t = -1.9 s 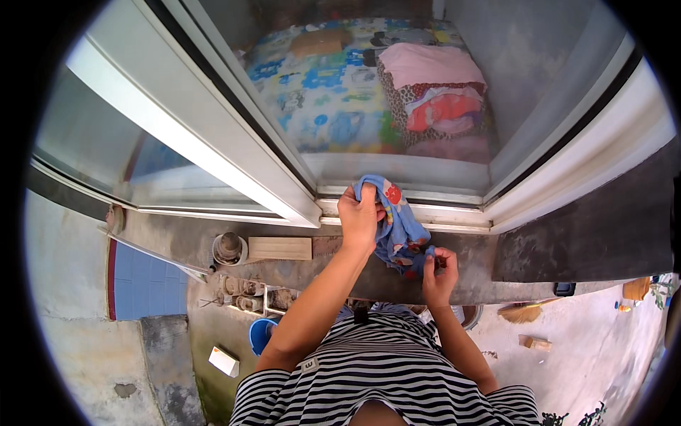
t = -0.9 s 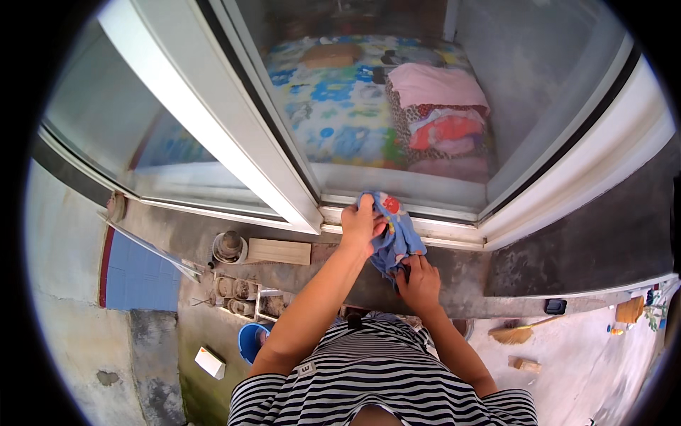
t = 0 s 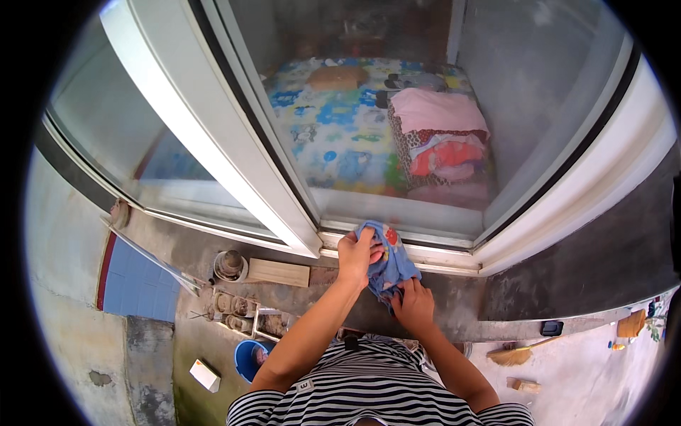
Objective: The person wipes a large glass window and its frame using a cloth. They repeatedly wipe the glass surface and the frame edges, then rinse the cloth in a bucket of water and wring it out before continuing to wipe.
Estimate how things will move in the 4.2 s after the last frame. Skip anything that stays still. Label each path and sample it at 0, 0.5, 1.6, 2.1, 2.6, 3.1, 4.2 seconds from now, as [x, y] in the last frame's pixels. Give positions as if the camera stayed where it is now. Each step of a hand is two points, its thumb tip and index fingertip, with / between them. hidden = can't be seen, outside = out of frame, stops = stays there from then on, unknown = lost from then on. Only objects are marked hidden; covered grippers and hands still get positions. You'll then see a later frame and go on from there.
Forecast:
blue patterned cloth: [389, 261] [386, 264] [401, 265] [421, 278] [424, 293] [444, 291] [465, 273]
left hand: [373, 222]/[373, 231] [365, 230]/[367, 236] [408, 230]/[425, 222] [447, 237]/[461, 224] [413, 263]/[415, 257] [427, 270]/[427, 248] [434, 297]/[437, 278]
right hand: [396, 295]/[403, 287] [395, 296]/[402, 287] [403, 298]/[410, 291] [427, 292]/[432, 288] [454, 286]/[461, 283] [480, 281]/[466, 279] [490, 248]/[501, 229]

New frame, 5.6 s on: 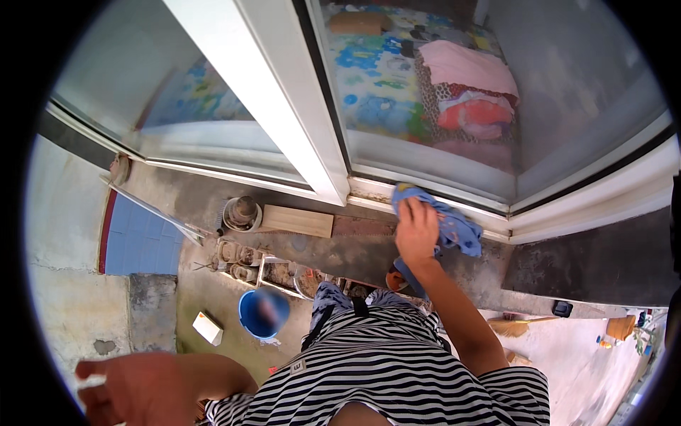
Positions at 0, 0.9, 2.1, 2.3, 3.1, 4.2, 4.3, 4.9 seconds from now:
blue patterned cloth: [438, 227] [408, 225] [436, 247] [451, 250] stops
right hand: [404, 218]/[404, 199] [369, 213]/[360, 195] [458, 236]/[465, 224] [500, 226]/[518, 215] [498, 228]/[525, 229] [524, 223]/[505, 212] [521, 223]/[502, 213] [520, 206]/[539, 216]

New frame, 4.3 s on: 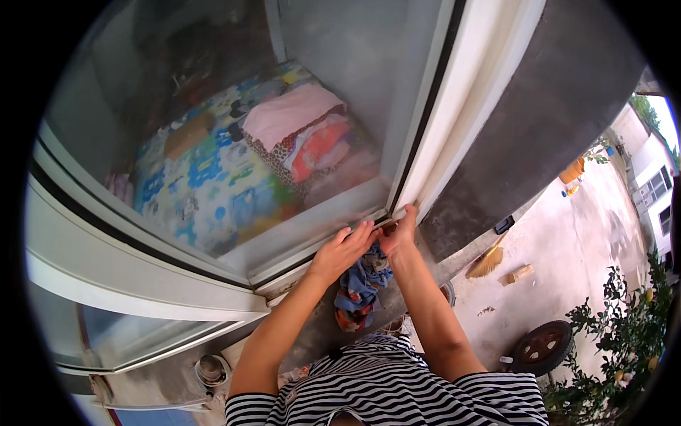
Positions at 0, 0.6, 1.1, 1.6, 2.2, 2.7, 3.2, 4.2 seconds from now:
left hand: [357, 248]/[372, 230] [398, 195]/[420, 176] [404, 194]/[423, 179] [361, 221]/[381, 194] unknown
right hand: [409, 204]/[388, 209] [390, 200]/[414, 190] [398, 198]/[418, 191] [381, 210]/[405, 186] [182, 249]/[163, 218] [180, 297]/[155, 239] [189, 285]/[167, 239] [382, 249]/[387, 249]

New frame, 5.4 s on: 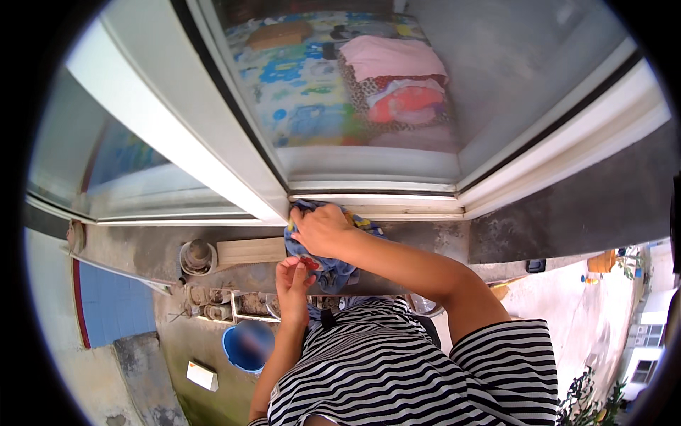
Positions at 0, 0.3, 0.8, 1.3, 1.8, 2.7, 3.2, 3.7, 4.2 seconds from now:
blue patterned cloth: [332, 253] [338, 245] [343, 238] [348, 245] [353, 238] [359, 249] [319, 255] [355, 240] [399, 244]
left hand: [303, 263]/[298, 260] [318, 259]/[313, 255] [319, 228]/[306, 210] [307, 226]/[292, 225] [344, 224]/[306, 219] [319, 251]/[309, 248] [315, 276]/[306, 276] [354, 271]/[342, 264] [386, 259]/[369, 246]
right hand: [300, 235]/[303, 218] [348, 224]/[343, 214] [371, 246]/[376, 230] [389, 229]/[394, 228] [376, 256]/[378, 254] [409, 242]/[413, 240] [305, 234]/[307, 215] [373, 225]/[379, 214] [432, 236]/[437, 231]

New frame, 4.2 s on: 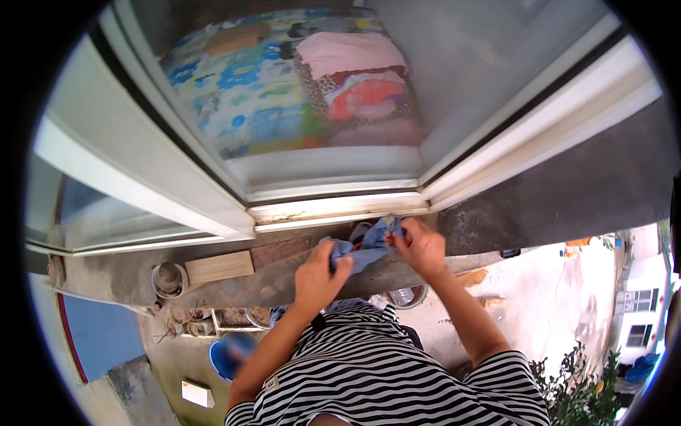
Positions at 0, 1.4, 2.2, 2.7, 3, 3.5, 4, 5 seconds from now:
blue patterned cloth: [365, 245] [316, 257] [453, 164] [400, 233] hidden hidden [378, 186] [372, 216]
left hand: [354, 260]/[335, 249] [294, 248]/[299, 243] [323, 253]/[327, 247] [399, 223]/[395, 192] unknown
right hand: [399, 232]/[403, 226] [330, 256]/[330, 232] [462, 167]/[492, 149] [431, 243]/[427, 211] [452, 225]/[445, 219] [442, 234]/[436, 230] [455, 235]/[448, 233] [458, 239]/[451, 237]

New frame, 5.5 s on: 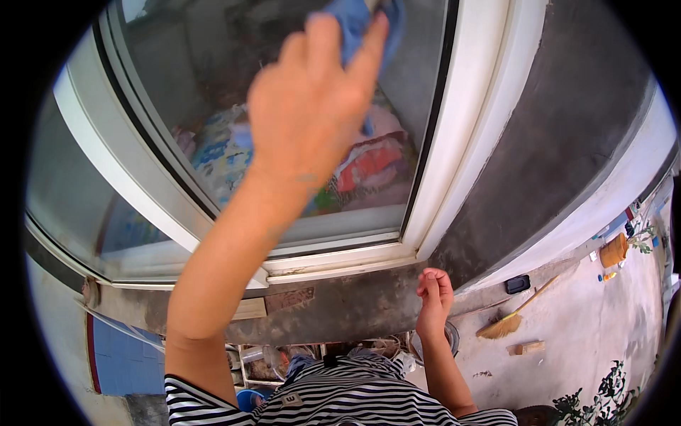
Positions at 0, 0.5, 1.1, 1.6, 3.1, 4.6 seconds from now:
blue patterned cloth: [356, 43] [374, 258] outside [387, 245] hidden [307, 246]
left hand: [335, 83]/[379, 34] [380, 273]/[387, 251] [287, 293]/[295, 285] [270, 285]/[276, 284] [237, 292]/[243, 290] outside
right hand: [431, 273]/[424, 273] [408, 296]/[426, 273] unknown

